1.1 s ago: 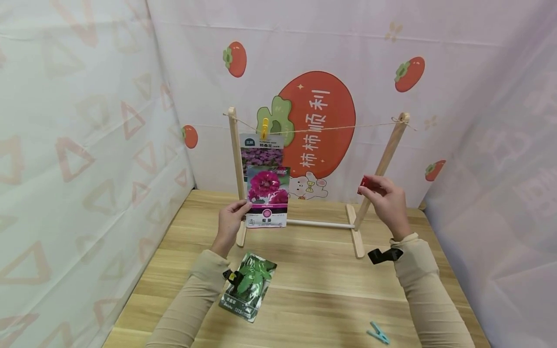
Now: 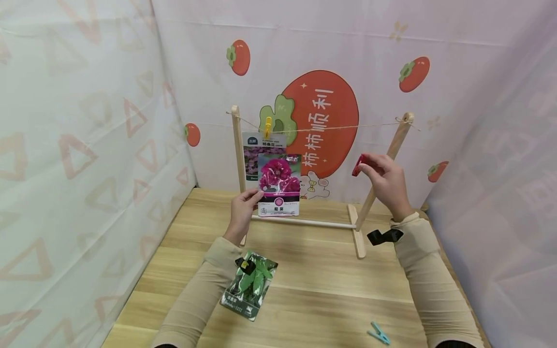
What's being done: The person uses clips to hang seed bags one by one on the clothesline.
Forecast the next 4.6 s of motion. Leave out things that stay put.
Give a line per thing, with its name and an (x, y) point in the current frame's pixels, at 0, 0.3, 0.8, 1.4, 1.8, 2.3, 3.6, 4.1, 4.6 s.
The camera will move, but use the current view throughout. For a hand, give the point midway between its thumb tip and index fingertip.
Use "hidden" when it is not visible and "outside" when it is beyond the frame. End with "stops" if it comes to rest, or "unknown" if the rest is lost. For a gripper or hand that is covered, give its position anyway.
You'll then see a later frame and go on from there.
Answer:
magenta flower seed bag: (279, 185) (282, 181) (288, 176) (301, 171) (307, 169) (310, 166) stops
red clip: (359, 165) (356, 159) (350, 152) (344, 138) (335, 132) (324, 125) (314, 128) stops
left hand: (262, 191) (265, 187) (271, 182) (284, 176) (289, 174) (293, 173) (294, 172) (292, 172) (289, 170)
right hand: (362, 160) (359, 154) (352, 146) (346, 131) (336, 124) (326, 111) (313, 120) stops

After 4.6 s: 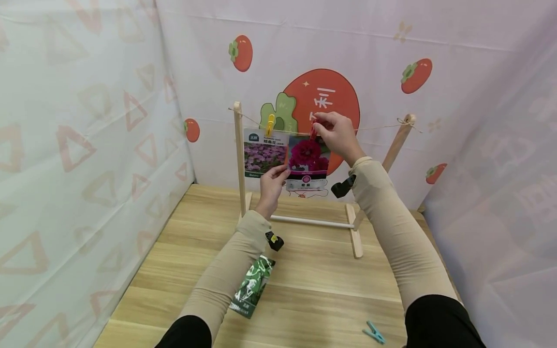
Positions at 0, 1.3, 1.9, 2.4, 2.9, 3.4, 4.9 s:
left hand: (289, 168) (279, 171) (274, 177) (272, 186) (269, 196) (267, 210) (257, 245)
right hand: (314, 119) (319, 123) (324, 149) (323, 174) (330, 196) (335, 223) (350, 285)

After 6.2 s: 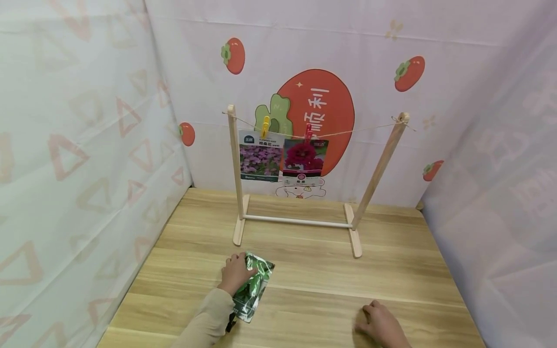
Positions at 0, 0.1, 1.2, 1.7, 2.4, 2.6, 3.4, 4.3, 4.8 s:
green leaf seed bag: (251, 287) (251, 287) (250, 288) (248, 288) (247, 288) (248, 288) (251, 282) (255, 272) (254, 263)
light blue clip: hidden hidden hidden hidden (369, 309) (368, 307) (359, 298) (363, 277) (369, 263)
left hand: (251, 265) (251, 266) (245, 265) (243, 262) (244, 261) (244, 261) (246, 256) (247, 247) (245, 239)
right hand: (360, 323) (361, 323) (367, 329) (372, 331) (366, 313) (366, 309) (359, 291) (366, 271) (372, 256)

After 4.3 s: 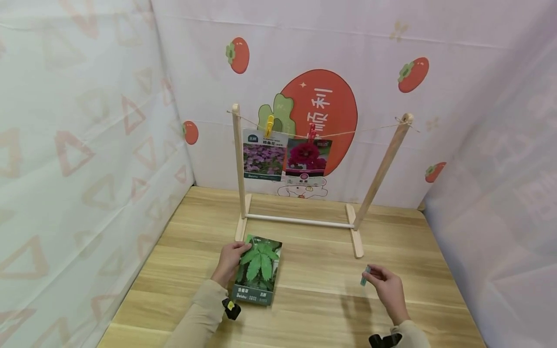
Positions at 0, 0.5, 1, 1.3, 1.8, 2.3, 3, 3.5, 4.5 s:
green leaf seed bag: (258, 271) (256, 261) (258, 252) (260, 247) (263, 239) (265, 232) (268, 220) (270, 203) (283, 182)
light blue clip: (366, 276) (371, 263) (375, 251) (377, 245) (380, 234) (385, 222) (390, 207) (395, 191) (400, 162)
left hand: (249, 245) (247, 238) (248, 229) (250, 223) (252, 217) (255, 210) (256, 198) (254, 183) (266, 161)
right hand: (367, 271) (374, 256) (378, 243) (379, 236) (382, 227) (386, 217) (394, 202) (397, 187) (406, 159)

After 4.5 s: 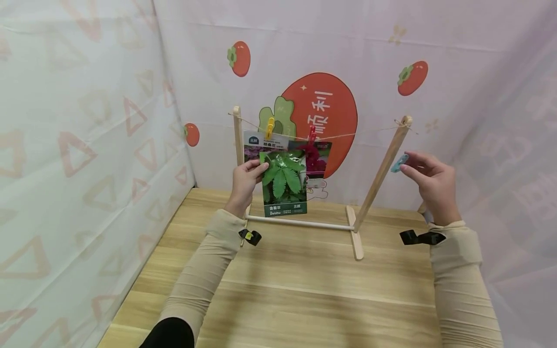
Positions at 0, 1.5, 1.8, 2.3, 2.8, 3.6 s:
green leaf seed bag: (284, 184) (341, 182) (348, 178) (354, 172) (356, 167) (356, 166)
light blue clip: (399, 163) (377, 128) (373, 124) (366, 129) (365, 132) (364, 136)
left hand: (267, 163) (328, 164) (334, 161) (340, 154) stops
right hand: (405, 160) (383, 119) (376, 115) (370, 118) (370, 120) (367, 123)

